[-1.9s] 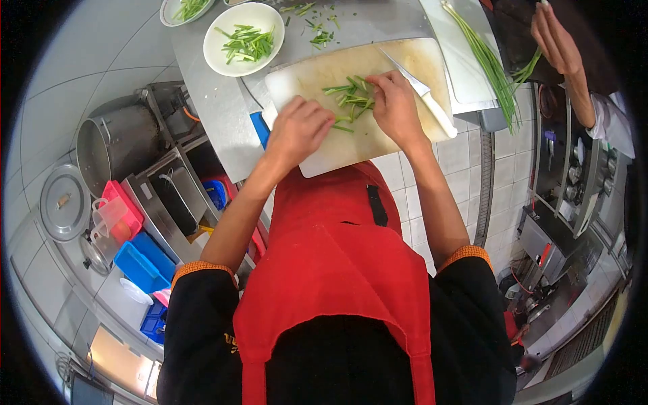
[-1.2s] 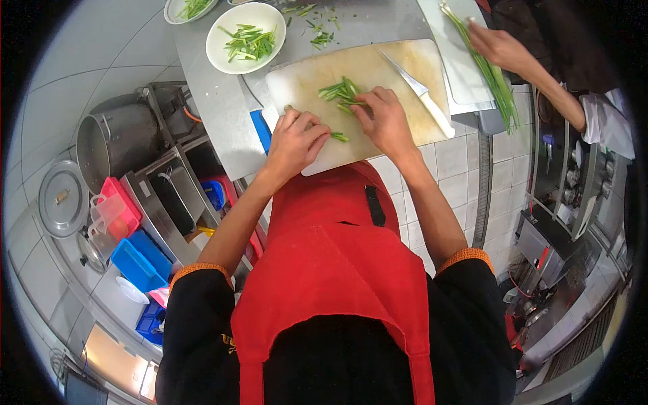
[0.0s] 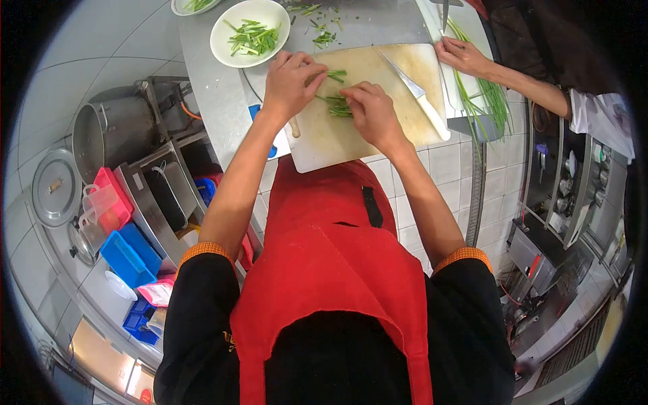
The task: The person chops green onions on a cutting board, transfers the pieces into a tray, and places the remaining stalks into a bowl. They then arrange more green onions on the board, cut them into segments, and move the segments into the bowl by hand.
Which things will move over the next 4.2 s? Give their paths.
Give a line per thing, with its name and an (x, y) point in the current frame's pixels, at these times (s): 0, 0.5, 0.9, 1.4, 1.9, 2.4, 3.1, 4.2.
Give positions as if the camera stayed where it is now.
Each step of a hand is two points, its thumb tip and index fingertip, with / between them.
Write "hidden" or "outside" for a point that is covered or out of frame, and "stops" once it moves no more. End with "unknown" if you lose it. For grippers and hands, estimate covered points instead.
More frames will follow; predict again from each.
bunch of cut green onion stalks: (337, 101) (345, 100) (348, 101) (349, 101) (348, 100) (353, 100) (347, 97) (329, 103)
left hand: (321, 74)/(323, 68) (332, 95)/(331, 76) (328, 104)/(321, 78) (346, 121)/(345, 107) (345, 121)/(344, 102) (355, 118)/(355, 96) (348, 107)/(337, 70) (303, 112)/(292, 84)
right hand: (353, 102)/(344, 92) (364, 117)/(375, 92) (363, 114)/(371, 88) (376, 110)/(369, 96) (370, 106)/(366, 96) (345, 126)/(369, 92) (347, 116)/(367, 81) (269, 42)/(265, 33)

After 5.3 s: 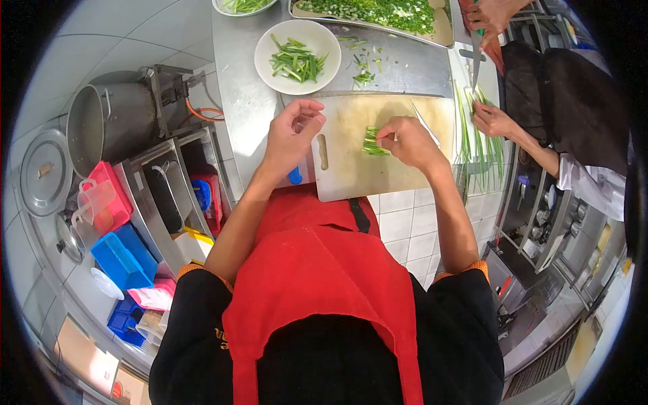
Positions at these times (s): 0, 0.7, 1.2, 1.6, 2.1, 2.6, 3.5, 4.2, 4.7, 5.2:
small green onion piece: hidden hidden (316, 55) (380, 126) hidden hidden hidden hidden hidden hidden
left hand: (320, 117)/(319, 108) (269, 97)/(260, 86) (278, 83)/(275, 73) (369, 130)/(363, 122) (354, 150)/(353, 146) (370, 157)/(370, 144) (382, 156)/(373, 129) (368, 152)/(359, 122) (365, 152)/(361, 125) (357, 147)/(366, 137)
right hand: (383, 138)/(380, 134) (303, 71)/(318, 67) (313, 66)/(326, 78) (376, 136)/(384, 143) (381, 149)/(381, 139) (389, 139)/(383, 134) (393, 143)/(404, 120) (376, 162)/(399, 130) (386, 152)/(394, 128) (400, 150)/(392, 135)

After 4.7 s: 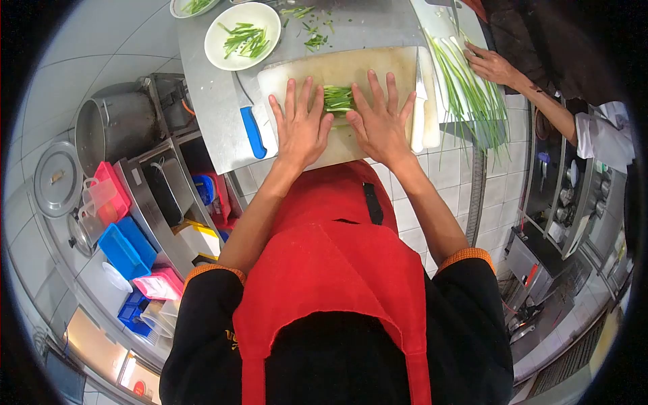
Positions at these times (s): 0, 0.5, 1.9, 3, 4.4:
white-handled knife: (420, 93) (420, 93) (377, 117) (368, 124) (382, 122)
left hand: (329, 117)/(319, 89) (319, 113)/(325, 100) (344, 106)/(341, 105) (336, 100)/(325, 74) (348, 109)/(348, 100)
right hand: (349, 112)/(356, 86) (369, 110)/(356, 95) (387, 141)/(391, 120) (372, 141)/(377, 136) (385, 139)/(392, 127)

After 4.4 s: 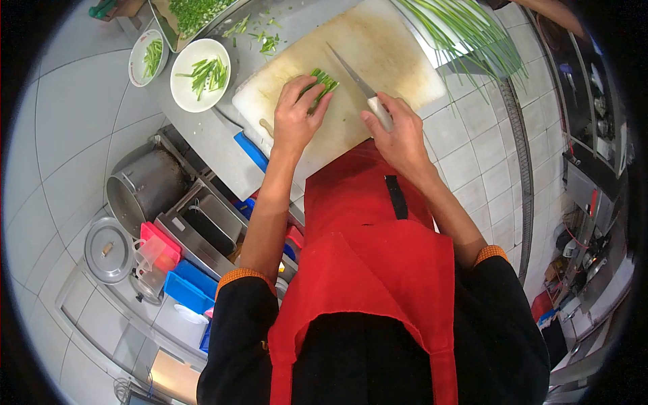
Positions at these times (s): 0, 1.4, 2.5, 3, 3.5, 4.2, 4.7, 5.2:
bunch of cut green onion stalks: (321, 85) (322, 81) (328, 102) (330, 108) stops
white-handled knife: (369, 93) (353, 97) (366, 129) (365, 131) (363, 133) (360, 130) (376, 142) (355, 129)
left hand: (328, 95)/(322, 86) (323, 91)/(323, 86) (329, 113)/(329, 112) (331, 120)/(331, 119) stops
right hand: (378, 110)/(382, 93) (369, 118)/(373, 112) (379, 149)/(384, 145) (380, 151)/(385, 148) (377, 153)/(382, 149) (375, 150)/(381, 146) (392, 164)/(398, 161) (371, 149)/(376, 145)

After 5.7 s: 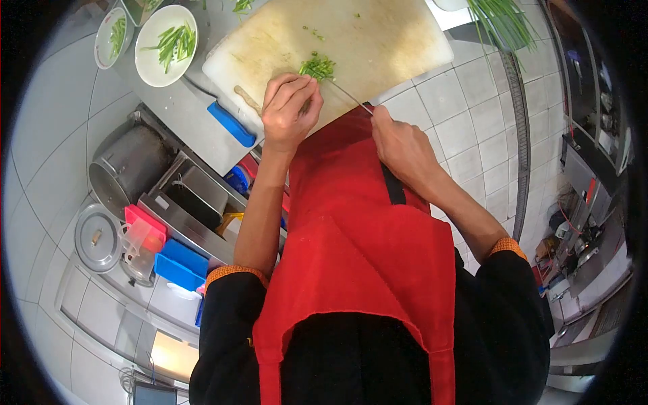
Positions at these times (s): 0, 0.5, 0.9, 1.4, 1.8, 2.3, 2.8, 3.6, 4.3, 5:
white-handled knife: (362, 106) (347, 99) (360, 106) (342, 96) (363, 109) (337, 92) (357, 107) (362, 116) (334, 96) (347, 110)
right hand: (379, 130)/(385, 125) (365, 121)/(370, 118) (372, 127)/(381, 125) (355, 115)/(363, 111) (380, 135)/(387, 133) (353, 116)/(360, 111) (372, 129)/(379, 127) (376, 139)/(384, 136) (354, 117)/(358, 115) (365, 133)/(372, 129)

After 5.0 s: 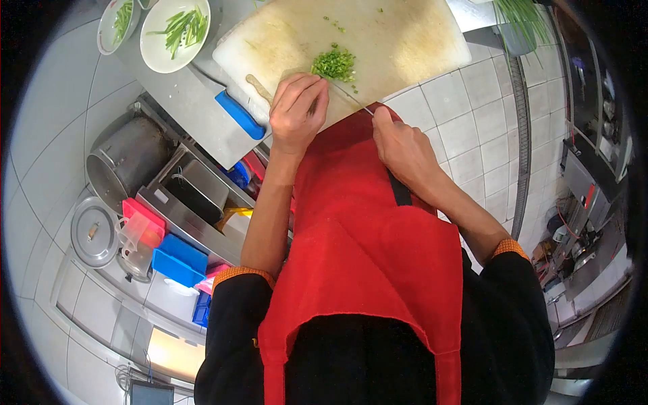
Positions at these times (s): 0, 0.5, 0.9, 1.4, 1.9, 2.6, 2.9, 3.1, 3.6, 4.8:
white-handled knife: (362, 106) (365, 106) (362, 106) (348, 97) (379, 116) (346, 104) (368, 114) (374, 116) (371, 107) (388, 87)
left hand: (324, 85)/(324, 82) (324, 84)/(324, 82) (323, 85)/(321, 83) (323, 87)/(323, 82) (321, 87)/(322, 83) (320, 91)/(321, 87) (318, 89)/(320, 85) (318, 91)/(315, 89) (323, 94)/(306, 80) outside
right hand: (380, 130)/(386, 127) (381, 128)/(388, 125) (376, 131)/(384, 129) (364, 117)/(370, 114) (394, 142)/(399, 139) (365, 125)/(371, 122) (388, 139)/(394, 135) (391, 141)/(399, 138) (381, 130)/(392, 130) (394, 111)/(406, 113)

